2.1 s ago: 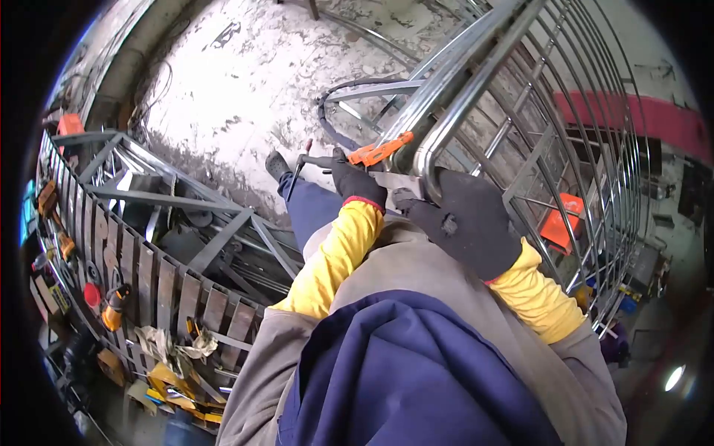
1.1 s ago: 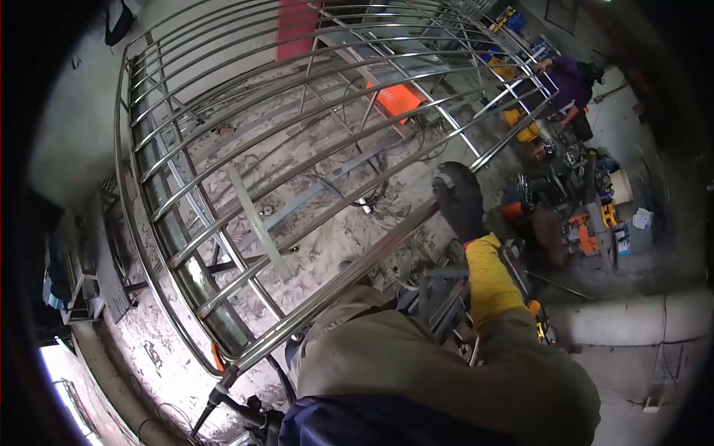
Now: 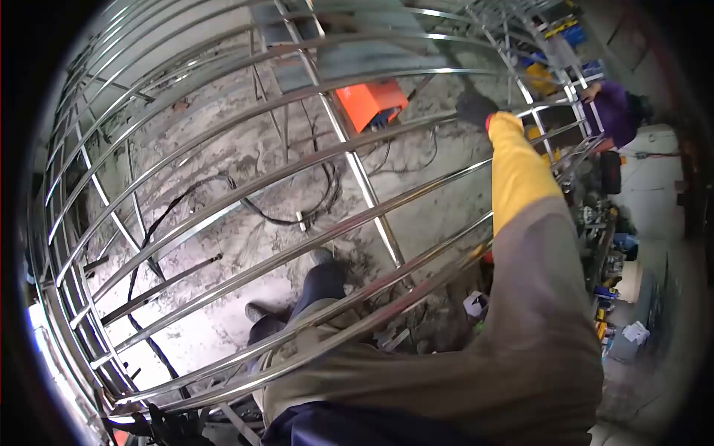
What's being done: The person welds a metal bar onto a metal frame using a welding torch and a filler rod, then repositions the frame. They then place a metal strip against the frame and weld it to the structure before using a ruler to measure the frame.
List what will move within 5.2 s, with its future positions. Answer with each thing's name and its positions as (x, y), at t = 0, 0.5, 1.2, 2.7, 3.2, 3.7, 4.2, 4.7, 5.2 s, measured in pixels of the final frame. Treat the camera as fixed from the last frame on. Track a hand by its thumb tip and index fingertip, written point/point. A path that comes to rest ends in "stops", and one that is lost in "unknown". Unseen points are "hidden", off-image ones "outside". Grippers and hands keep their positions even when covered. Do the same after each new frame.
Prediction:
black TIG welding torch: (139, 427) (124, 424) outside outside outside (85, 401) (56, 348) hidden hidden
large tubular steel frame: (301, 167) (314, 169) (266, 216) (65, 348) stops
orange clamp: (110, 399) (110, 399) (110, 399) (110, 399) (110, 399) (110, 399) (110, 399) (117, 389) (120, 381)
left hand: (164, 388)/(154, 371) (137, 393)/(124, 380) outside/(160, 444) outside outside (95, 413)/(101, 413) (61, 363)/(65, 353) unknown
right hand: (456, 114)/(457, 107) (433, 82)/(444, 78) (365, 186)/(362, 174) (60, 350)/(61, 340) (62, 355)/(62, 345) unknown

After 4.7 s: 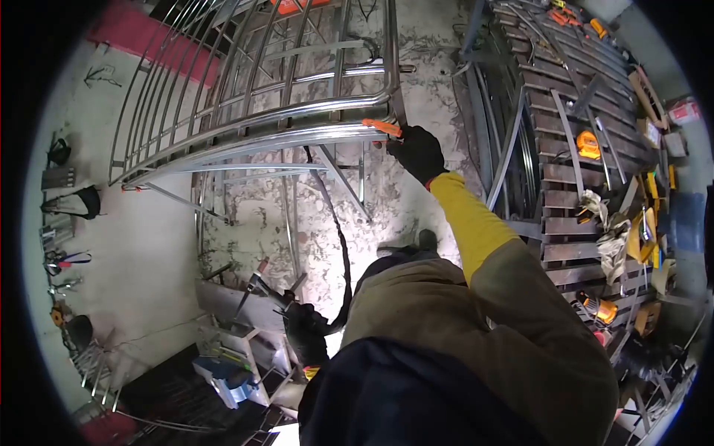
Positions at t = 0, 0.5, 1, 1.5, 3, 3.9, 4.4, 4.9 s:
black TIG welding torch: (271, 293) (285, 305) (285, 290) (286, 301) (287, 290) (246, 283) (187, 215) (366, 168)
left hand: (291, 305)/(299, 310) (302, 318)/(310, 316) (303, 305)/(307, 300) (306, 314)/(307, 302) (305, 303)/(309, 294) (246, 310)/(254, 292) (207, 241)/(224, 209) (365, 194)/(346, 171)
right hand: (388, 143)/(400, 134) (379, 149)/(390, 144) (372, 153)/(383, 155) (383, 142)/(398, 116) (387, 129)/(397, 125) (431, 116)/(415, 119) (407, 101)/(394, 114) (401, 104)/(389, 115)

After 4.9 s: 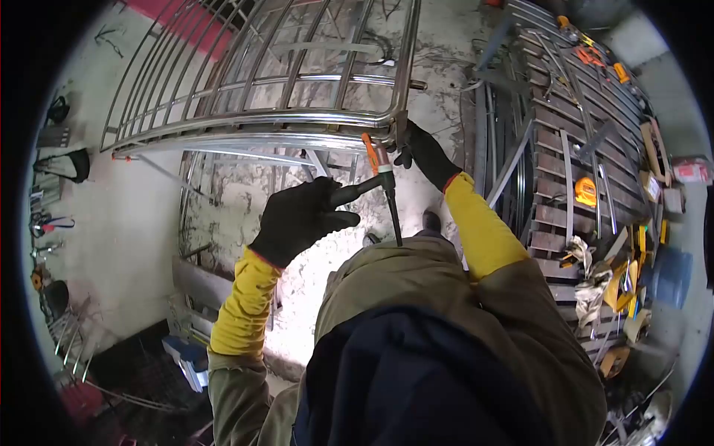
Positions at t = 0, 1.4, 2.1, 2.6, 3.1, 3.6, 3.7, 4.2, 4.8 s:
black TIG welding torch: (357, 191) (363, 171) (361, 170) (362, 170) (363, 171) (361, 176) (335, 169) (271, 232) (348, 234)
left hand: (352, 218)/(336, 190) (354, 202)/(333, 172) (356, 197)/(328, 174) (353, 196)/(329, 173) (355, 196)/(330, 176) (354, 205)/(337, 175) (355, 209)/(338, 182) (292, 247)/(293, 240) (365, 260)/(361, 256)
right hand: (405, 123)/(390, 131) (394, 128)/(386, 136) (404, 124)/(388, 126) (404, 124)/(389, 131) (399, 125)/(386, 126) (402, 126)/(387, 127) (404, 127)/(389, 128) (457, 159)/(450, 160) (433, 152)/(414, 145)

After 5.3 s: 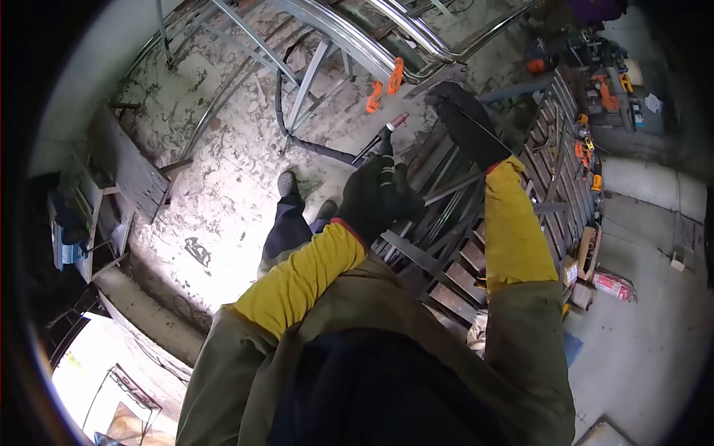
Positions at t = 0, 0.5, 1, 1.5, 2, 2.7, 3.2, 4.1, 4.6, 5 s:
black TIG welding torch: (386, 151) (396, 132) (398, 126) stops
thin filler rod: (480, 125) (489, 117) (491, 113) (486, 112) (488, 113) (489, 113) (489, 114) (490, 114) (494, 118) (505, 144)
left hand: (401, 183)/(399, 172) (404, 149)/(408, 146) (396, 134)/(404, 134) (394, 136)/(406, 139) (397, 134)/(404, 133) (399, 132)/(406, 131) (397, 132)/(407, 135) (400, 132)/(408, 133) (399, 128)/(410, 126) (403, 137)/(408, 135)
right hand: (437, 103)/(432, 97) (434, 95)/(427, 86) (436, 93)/(428, 83) (432, 94)/(425, 84) (431, 93)/(423, 87) (432, 95)/(423, 85) (431, 94)/(423, 85) (434, 96)/(426, 87) (442, 99)/(432, 91) (459, 127)/(451, 122)

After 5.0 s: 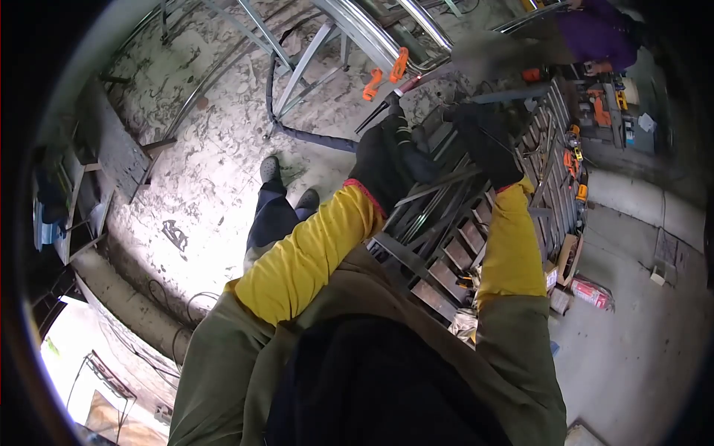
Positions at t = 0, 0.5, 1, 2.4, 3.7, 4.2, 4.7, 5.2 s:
black TIG welding torch: (398, 118) (376, 140) (267, 133) (404, 69) (410, 67) (407, 69) (240, 25) (169, 39)
thin filler rod: (502, 145) hidden hidden (460, 140) (466, 136) (467, 139) hidden hidden
left hand: (401, 128)/(406, 126) (383, 150)/(388, 163) (225, 151)/(289, 137) (368, 75)/(380, 47) (386, 73)/(386, 48) (371, 79)/(382, 51) (226, 47)/(237, 45) (162, 55)/(177, 56)
right hand: (458, 123)/(450, 117) (455, 139)/(446, 131) (457, 70)/(447, 67) (447, 89)/(445, 83) (453, 84)/(450, 79) (449, 92)/(445, 85) (486, 109)/(481, 96) (465, 75)/(457, 69)

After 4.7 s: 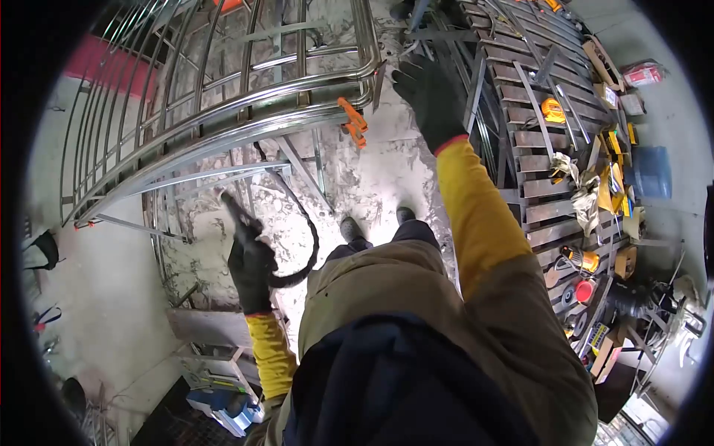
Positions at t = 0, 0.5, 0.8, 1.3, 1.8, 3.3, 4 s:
black TIG welding torch: (240, 217) (212, 268) (217, 257) (144, 270) (103, 231) (99, 140) (93, 151)
flat steel ruler: (281, 30) (281, 30) (281, 30) (281, 30) hidden hidden (132, 109)
left hand: (255, 239)/(255, 224) (224, 281)/(229, 265) (232, 271)/(233, 255) (170, 288)/(181, 263) (124, 220)/(122, 206) (113, 150)/(113, 141) (94, 164)/(96, 165)
right hand: (431, 68)/(416, 60) (390, 69)/(380, 70) (387, 68)/(376, 74) (450, 132)/(447, 125) (472, 191)/(466, 186) (275, 14)/(292, 13) (135, 128)/(141, 121)

